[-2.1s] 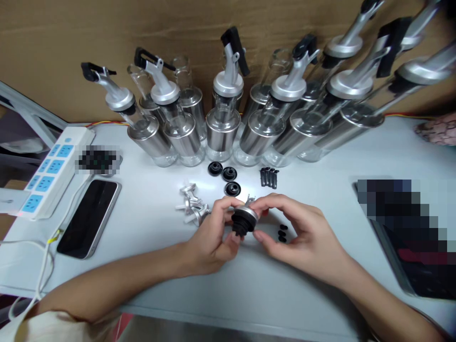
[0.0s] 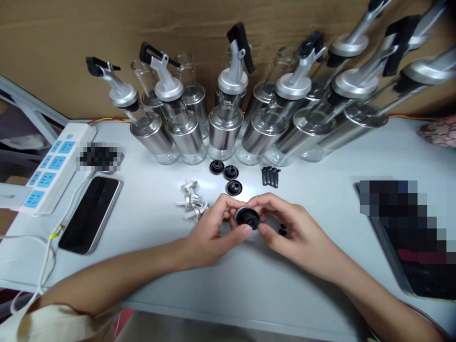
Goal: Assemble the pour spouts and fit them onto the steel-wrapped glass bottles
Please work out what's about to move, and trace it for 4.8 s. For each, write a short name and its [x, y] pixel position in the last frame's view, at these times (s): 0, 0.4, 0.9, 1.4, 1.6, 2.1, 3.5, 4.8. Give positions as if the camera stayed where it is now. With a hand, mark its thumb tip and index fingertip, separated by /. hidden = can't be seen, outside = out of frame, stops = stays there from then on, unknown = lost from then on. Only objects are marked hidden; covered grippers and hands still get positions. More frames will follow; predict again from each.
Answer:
silver pour spout: [247, 208] [248, 212] [247, 213] [246, 216] [247, 215] [247, 216] [247, 204] [241, 217]
black ribbed stopper: [248, 219] [249, 223] [249, 224] [247, 227] [247, 227] [248, 227] [247, 216] [243, 229]
left hand: [254, 228]/[247, 212] [254, 233]/[249, 216] [254, 235]/[249, 216] [250, 240]/[247, 220] [249, 240]/[244, 220] [248, 238]/[246, 219] [251, 233]/[252, 203] [249, 235]/[250, 220]
right hand: [256, 223]/[248, 215] [254, 229]/[250, 220] [253, 230]/[249, 219] [256, 234]/[250, 225] [256, 235]/[250, 227] [256, 236]/[253, 227] [252, 224]/[254, 205] [282, 188]/[285, 187]

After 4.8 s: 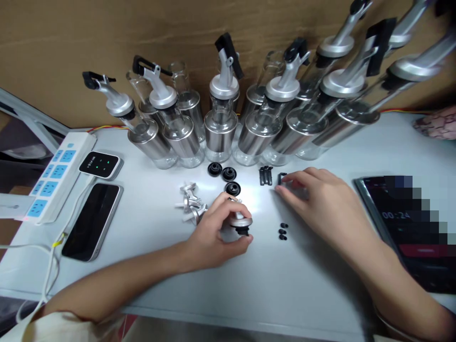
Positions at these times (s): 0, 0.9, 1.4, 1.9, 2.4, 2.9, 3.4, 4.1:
silver pour spout: [240, 219] [234, 215] [234, 215] [235, 215] [235, 215] [234, 215] [233, 218] [233, 226]
black ribbed stopper: [242, 230] [224, 221] [225, 223] hidden hidden hidden [224, 225] hidden
black spout lever: [281, 179] [276, 181] [250, 202] [250, 202] [249, 203] [248, 205] [246, 211] [247, 221]
left hand: [248, 235]/[249, 221] [243, 223]/[236, 200] [243, 221]/[243, 192] [246, 220]/[247, 190] [245, 222]/[245, 192] [245, 222]/[244, 194] [258, 233]/[245, 200] [265, 248]/[249, 213]
right hand: [281, 187]/[284, 186] [283, 193]/[283, 194] [258, 211]/[265, 216] [257, 215]/[264, 222] [259, 215]/[265, 222] [251, 219]/[253, 219] [251, 217]/[244, 204] [245, 228]/[249, 217]

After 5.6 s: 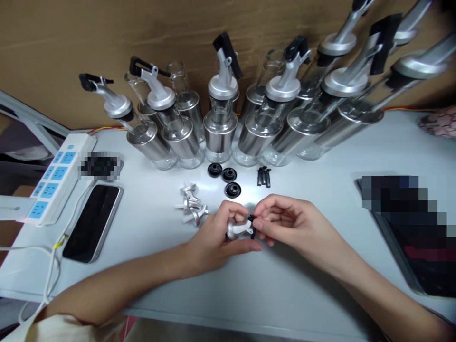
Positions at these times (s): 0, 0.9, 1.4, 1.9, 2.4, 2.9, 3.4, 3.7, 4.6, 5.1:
silver pour spout: [237, 229] [240, 234] [239, 237] [238, 236] [238, 238] [241, 219] [242, 222] [238, 217] [253, 219] [244, 207]
black ribbed stopper: hidden hidden hidden hidden hidden [232, 220] [232, 221] [228, 218] [242, 225] [240, 217]
black spout lever: [253, 227] [256, 234] [256, 237] [251, 234] [254, 238] [260, 224] [258, 224] [259, 221] [267, 212] [256, 198]
left hand: [265, 250]/[246, 216] [266, 257]/[237, 228] [268, 276]/[234, 230] [265, 269]/[235, 230] [256, 258]/[237, 227] [249, 231]/[247, 218] [247, 240]/[247, 214] [242, 231]/[245, 212] [251, 239]/[251, 209] [248, 225]/[241, 205]
right hand: [248, 224]/[255, 221] [252, 223]/[256, 223] [250, 245]/[259, 230] [246, 240]/[257, 228] [254, 242]/[248, 232] [260, 231]/[251, 217] [257, 225]/[252, 219] [260, 229]/[248, 216] [266, 201]/[255, 207] [256, 209]/[257, 197]

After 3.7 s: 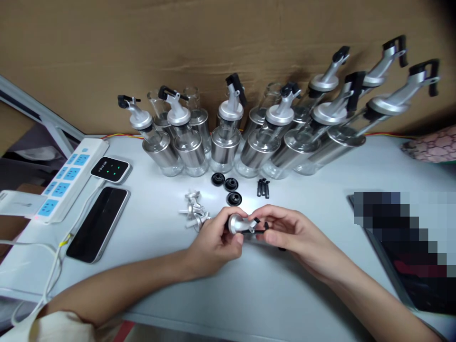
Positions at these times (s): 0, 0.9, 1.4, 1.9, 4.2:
silver pour spout: [239, 224] [253, 226] [245, 215] [244, 220] hidden
black ribbed stopper: [229, 224] [243, 232] [240, 224] [247, 232] hidden
black spout lever: [259, 229] [266, 220] [256, 207] [240, 201] hidden
left hand: [242, 238]/[245, 221] [251, 246]/[251, 218] [248, 232]/[241, 213] [246, 231]/[231, 226] [250, 294]/[238, 199]
right hand: [259, 234]/[248, 223] [265, 210]/[255, 216] [256, 217]/[256, 207] [251, 227]/[241, 208] unknown

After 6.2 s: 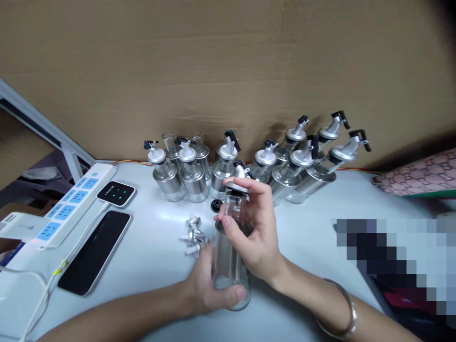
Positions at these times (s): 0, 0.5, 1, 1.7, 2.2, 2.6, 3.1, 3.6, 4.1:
silver pour spout: [239, 181] [237, 188] [235, 188] [329, 152] [275, 158] [263, 161] [267, 158] stops
black ribbed stopper: [237, 194] [235, 202] [234, 200] [313, 168] hidden hidden hidden [264, 169] [264, 169]
black spout lever: [244, 168] [239, 173] [236, 171] [365, 127] [287, 143] [271, 149] [273, 145] stops
steel-wrapped glass bottle: [232, 253] [230, 254] [232, 253] [271, 192] [251, 184] [246, 186] [252, 184] stops
steel-wrapped glass bottle with spout: [260, 172] [260, 172] [260, 172] [260, 172] [254, 156] [250, 156] stops
silver pour spout: [193, 223] [193, 223] [193, 223] [193, 223] [193, 223] [193, 223] [193, 223] [193, 223] [211, 213]
left hand: [248, 294]/[247, 240] [247, 287]/[242, 241] [246, 283]/[238, 234] [238, 254]/[236, 236] [242, 257]/[238, 239] [244, 266]/[249, 271] [243, 267]/[250, 275] [242, 267]/[253, 280] [242, 260]/[243, 254]
right hand: [222, 216]/[232, 184] [221, 211]/[233, 195] [225, 206]/[233, 188] [288, 166]/[353, 135] [257, 164]/[277, 143] [249, 167]/[262, 145] [253, 175]/[255, 154] [208, 231]/[201, 238] [223, 213]/[210, 220]

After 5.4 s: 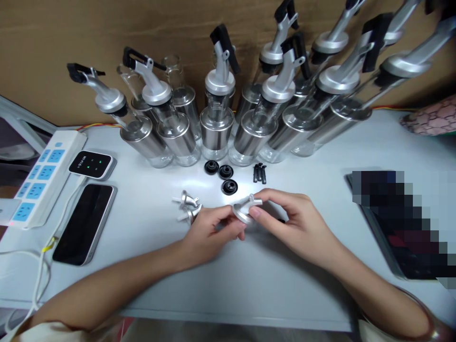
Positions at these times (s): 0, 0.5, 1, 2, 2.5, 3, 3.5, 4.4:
silver pour spout: [244, 209] [244, 210] [244, 211] [244, 210] [245, 211] [247, 215] [246, 218] [265, 207]
small black cap: hidden hidden hidden [274, 209] [262, 195] [260, 201] [262, 205] [285, 198]
left hand: [244, 222]/[243, 232] [247, 223]/[252, 239] [251, 227]/[245, 248] [250, 226]/[248, 240] [250, 228]/[245, 243] [250, 232]/[248, 248] [250, 236]/[242, 250] [236, 209]/[224, 174]
right hand: [249, 206]/[249, 212] [250, 204]/[244, 198] [258, 199]/[245, 191] [276, 212]/[267, 213] [264, 194]/[256, 194] [261, 196]/[254, 201] [259, 204]/[241, 213] [285, 188]/[265, 200]

